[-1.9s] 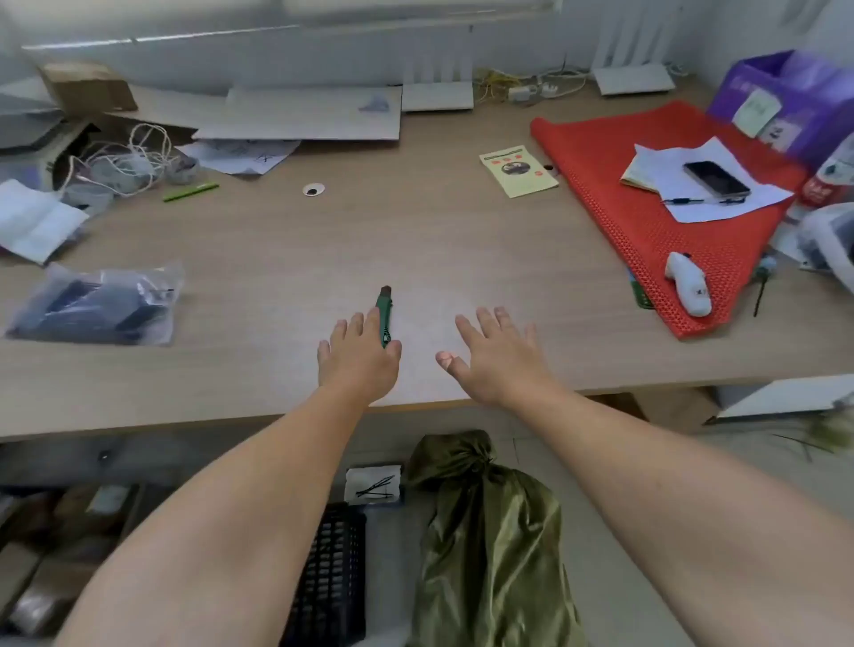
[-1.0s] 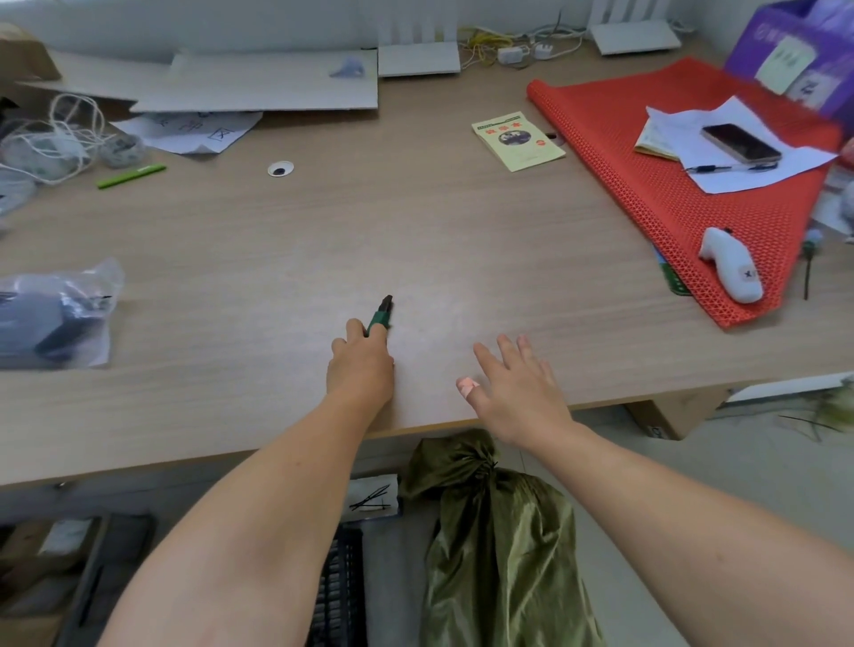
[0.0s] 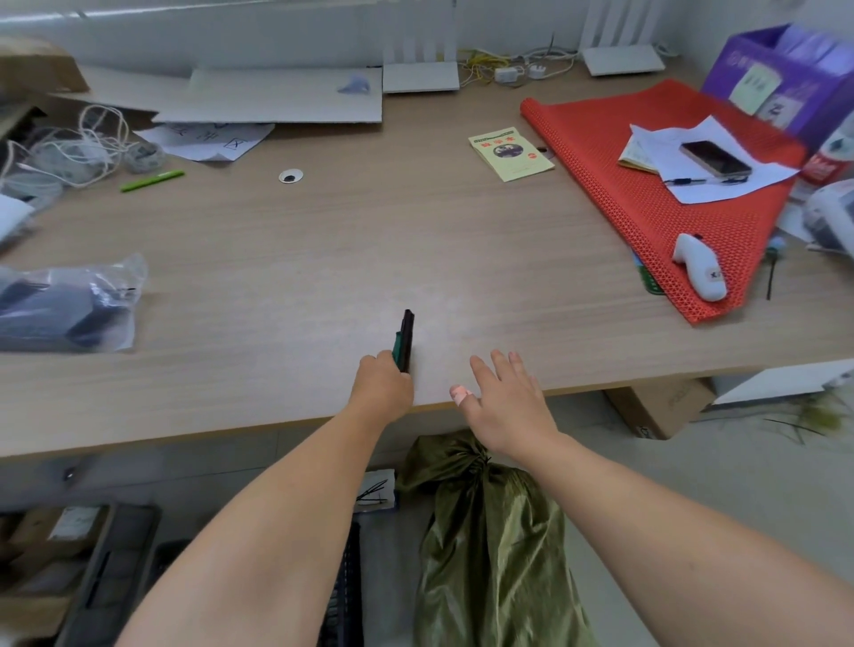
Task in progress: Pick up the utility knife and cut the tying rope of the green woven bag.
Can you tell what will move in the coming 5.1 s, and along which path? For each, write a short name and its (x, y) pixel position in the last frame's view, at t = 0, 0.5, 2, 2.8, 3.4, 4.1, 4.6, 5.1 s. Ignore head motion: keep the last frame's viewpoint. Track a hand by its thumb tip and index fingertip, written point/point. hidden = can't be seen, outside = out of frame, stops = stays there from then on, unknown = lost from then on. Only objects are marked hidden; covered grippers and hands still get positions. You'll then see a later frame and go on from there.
green and black utility knife: (403, 347) (459, 436) (453, 497) (454, 490) (475, 523) (492, 566) (487, 561) (493, 571)
green woven bag: (491, 547) (491, 547) (491, 547) (490, 542) (500, 557) (513, 575) (515, 579) (518, 580)
left hand: (396, 372)/(391, 362) (452, 452)/(445, 438) (449, 504)/(453, 515) (456, 502)/(452, 499) (473, 531)/(466, 536) (487, 574)/(472, 579) (478, 572)/(483, 570) (485, 580)/(497, 549)
right hand: (456, 383)/(475, 352) (512, 454)/(520, 425) (490, 470)/(492, 467) (476, 475)/(481, 465) (501, 490)/(498, 491) (517, 514)/(512, 508) stops

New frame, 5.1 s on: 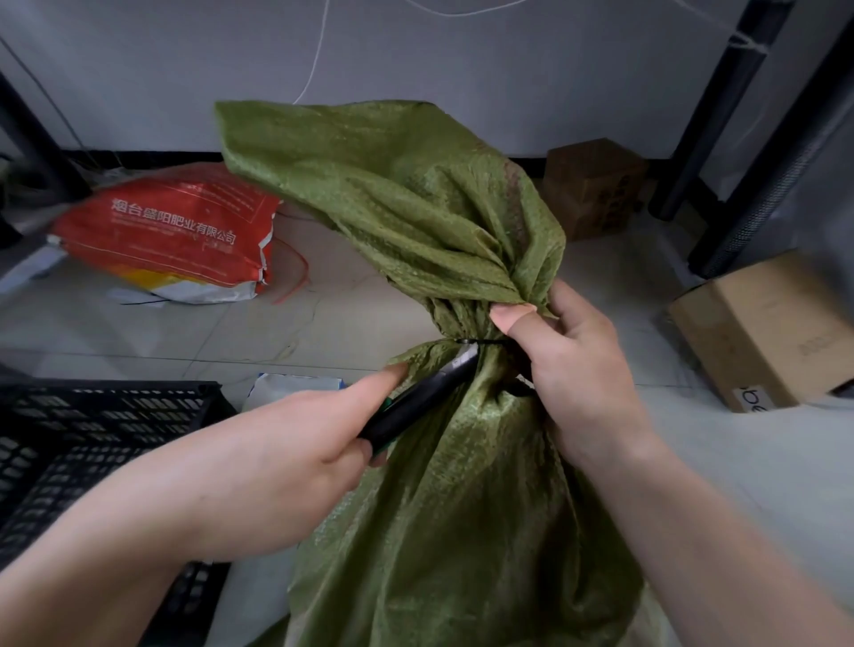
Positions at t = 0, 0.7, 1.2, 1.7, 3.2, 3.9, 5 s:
green and black utility knife: (407, 407) (407, 399) (414, 388) (426, 385) (418, 381) (414, 363) (413, 366)
green woven bag: (474, 467) (465, 466) (468, 462) (477, 467) (479, 461) (473, 466) (449, 481)
left hand: (380, 424)/(428, 356) (379, 410)/(420, 359) (390, 390)/(415, 347) (397, 403)/(416, 332) (392, 404)/(414, 345) (344, 435)/(369, 364) (390, 374)/(412, 305)
right hand: (492, 307)/(484, 286) (489, 303)/(479, 285) (487, 302)/(499, 326) (490, 329)/(485, 328) (483, 339)/(467, 296) (470, 345)/(479, 345) (457, 346)/(473, 370)

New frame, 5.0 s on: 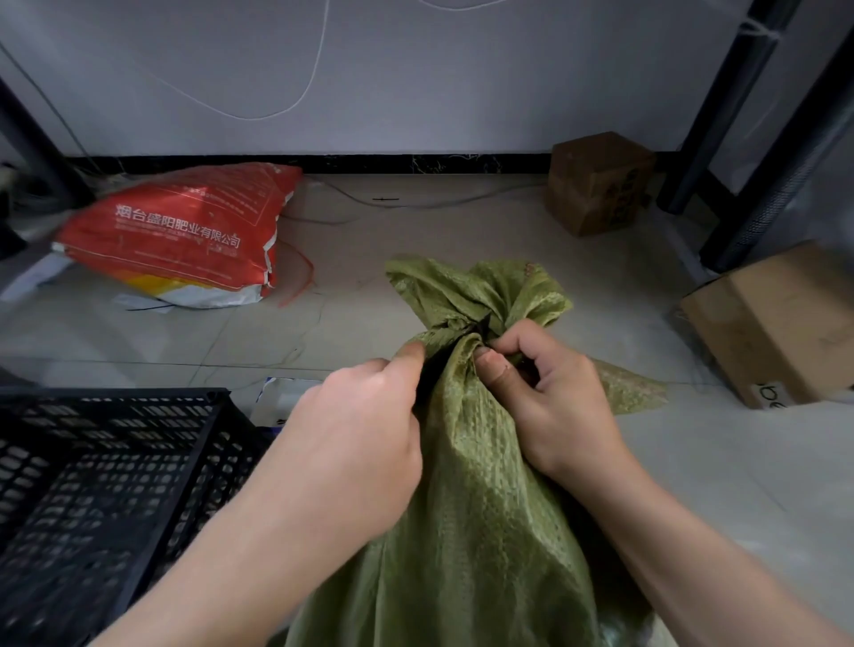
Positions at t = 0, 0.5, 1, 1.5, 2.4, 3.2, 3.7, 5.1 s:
green and black utility knife: (431, 374) (420, 378) (432, 373) (167, 214) (433, 337) (386, 339) (422, 356) (437, 459)
green woven bag: (474, 494) (463, 497) (483, 503) (489, 488) (482, 488) (468, 464) (498, 464) (476, 485)
black tying rope: (480, 334) (477, 335) (487, 338) (537, 353) (491, 332) (540, 314) (546, 314) (331, 345)
left hand: (408, 382)/(429, 310) (401, 405)/(449, 378) (418, 400)/(418, 349) (271, 236)/(278, 276) (466, 345)/(463, 341) (415, 350)/(428, 327) (479, 359)/(468, 329) (462, 411)/(466, 401)
right hand: (476, 352)/(493, 376) (471, 347)/(492, 374) (486, 347)/(497, 363) (524, 353)/(536, 372) (504, 336)/(480, 317) (545, 322)/(548, 300) (546, 326)/(538, 310) (359, 325)/(347, 325)

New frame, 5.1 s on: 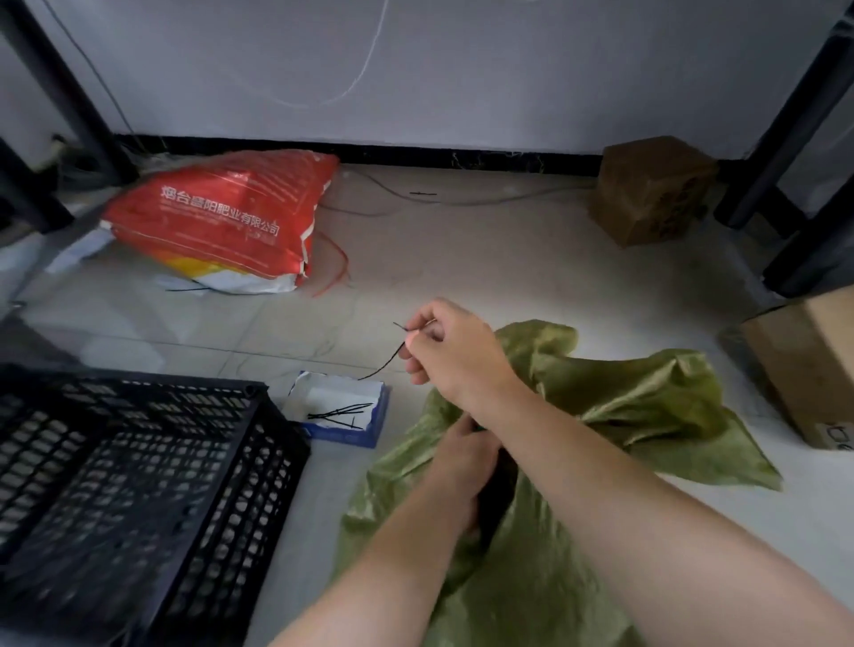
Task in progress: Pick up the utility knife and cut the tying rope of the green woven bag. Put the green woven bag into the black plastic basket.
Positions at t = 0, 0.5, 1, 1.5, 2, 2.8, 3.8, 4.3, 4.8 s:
green and black utility knife: (491, 487) (468, 455) (451, 431) (479, 408) (518, 427) (505, 437) (403, 439) (315, 559) (300, 623)
green woven bag: (534, 520) (516, 507) (502, 496) (534, 523) (559, 553) (556, 543) (512, 554) (485, 554) (490, 533)
black tying rope: (391, 358) (342, 395) hidden hidden hidden hidden hidden hidden hidden
right hand: (416, 335)/(406, 335) (345, 375)/(342, 377) (395, 316)/(383, 314) (511, 370)/(512, 379) (540, 410)/(531, 392) (582, 399)/(580, 388) (576, 398)/(578, 383) (538, 416)/(541, 395) (522, 419)/(561, 384)

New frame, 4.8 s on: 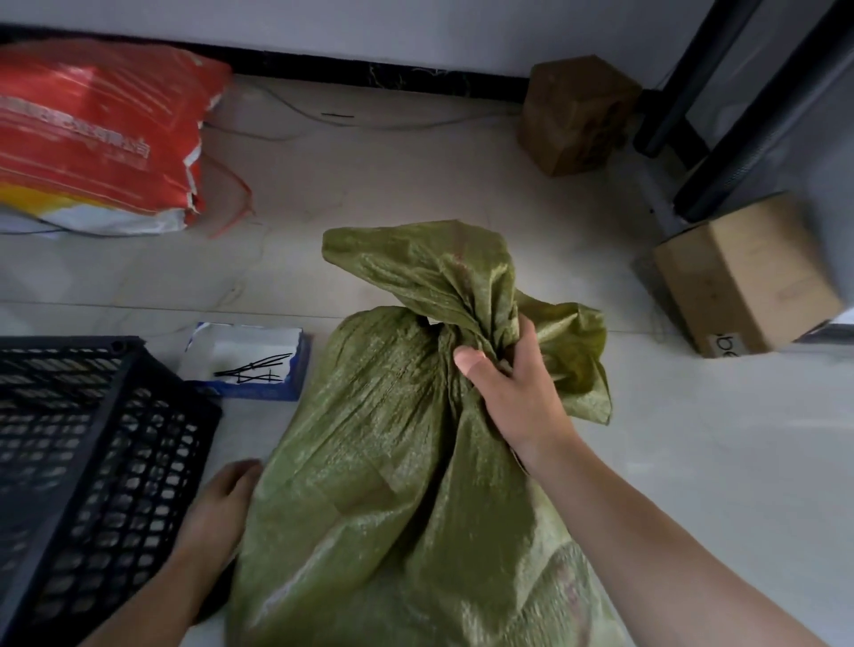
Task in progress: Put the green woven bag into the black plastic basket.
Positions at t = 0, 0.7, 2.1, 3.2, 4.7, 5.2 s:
green and black utility knife: (218, 596) (201, 590) hidden hidden hidden hidden
green woven bag: (420, 474) (436, 524) hidden outside outside outside
left hand: (257, 465)/(272, 471) (286, 627)/(274, 610) unknown
right hand: (450, 349)/(491, 310) (503, 330)/(517, 299) unknown

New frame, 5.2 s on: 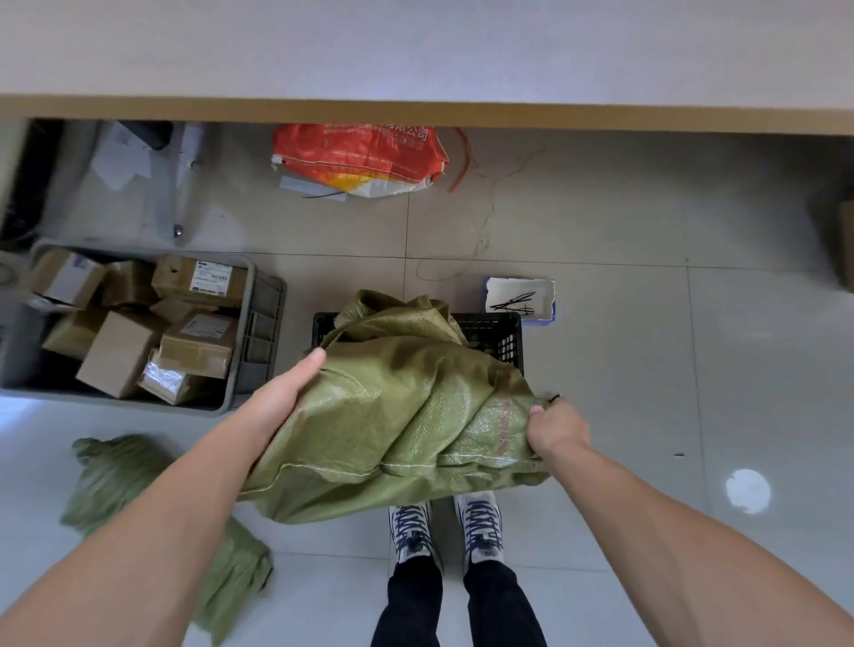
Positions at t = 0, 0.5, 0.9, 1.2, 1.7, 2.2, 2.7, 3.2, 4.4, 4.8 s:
green woven bag: (400, 414) (426, 432) (419, 482) (391, 530) (414, 444) (415, 443) (396, 438) (409, 450) (405, 467) (406, 467)
left hand: (333, 356)/(347, 386) (315, 444)/(316, 438) (267, 479)/(276, 489) (226, 514)/(230, 527) (306, 435)/(313, 435) (268, 454)/(269, 445) (205, 415)/(204, 423) (168, 401)/(172, 425) (180, 375)/(198, 400) (202, 381)/(223, 394)
right hand: (541, 406)/(550, 413) (581, 410)/(579, 413) (612, 447)/(601, 457) (597, 492)/(578, 513) (565, 415)/(555, 425) (614, 405)/(602, 402) (640, 382)/(638, 411) (679, 393)/(676, 427) (653, 352)/(644, 387) (632, 348)/(613, 382)

